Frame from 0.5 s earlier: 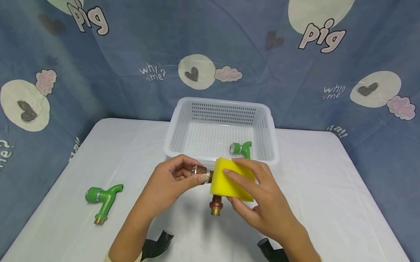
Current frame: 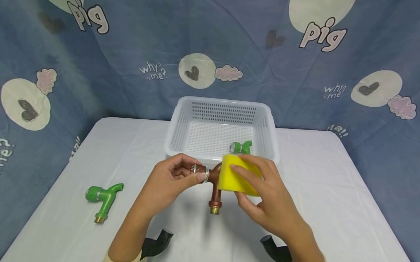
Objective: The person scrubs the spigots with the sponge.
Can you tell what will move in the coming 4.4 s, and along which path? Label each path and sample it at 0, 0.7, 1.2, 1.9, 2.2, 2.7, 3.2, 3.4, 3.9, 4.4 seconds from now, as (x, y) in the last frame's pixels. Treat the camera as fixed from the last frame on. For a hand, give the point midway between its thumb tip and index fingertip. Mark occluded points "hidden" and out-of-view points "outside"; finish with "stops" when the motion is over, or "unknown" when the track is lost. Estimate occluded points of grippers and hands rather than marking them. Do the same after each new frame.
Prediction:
brown spigot: (214, 178) (212, 178) (208, 177) (210, 177) (201, 172) (213, 178) (208, 175) (210, 177) stops
yellow sponge: (240, 175) (234, 177) (229, 182) (234, 179) (225, 185) (238, 174) (229, 183) (234, 179) (242, 172) (232, 180)
right hand: (229, 180) (224, 180) (218, 186) (223, 183) (215, 188) (232, 176) (220, 186) (225, 184) (235, 178) (227, 184)

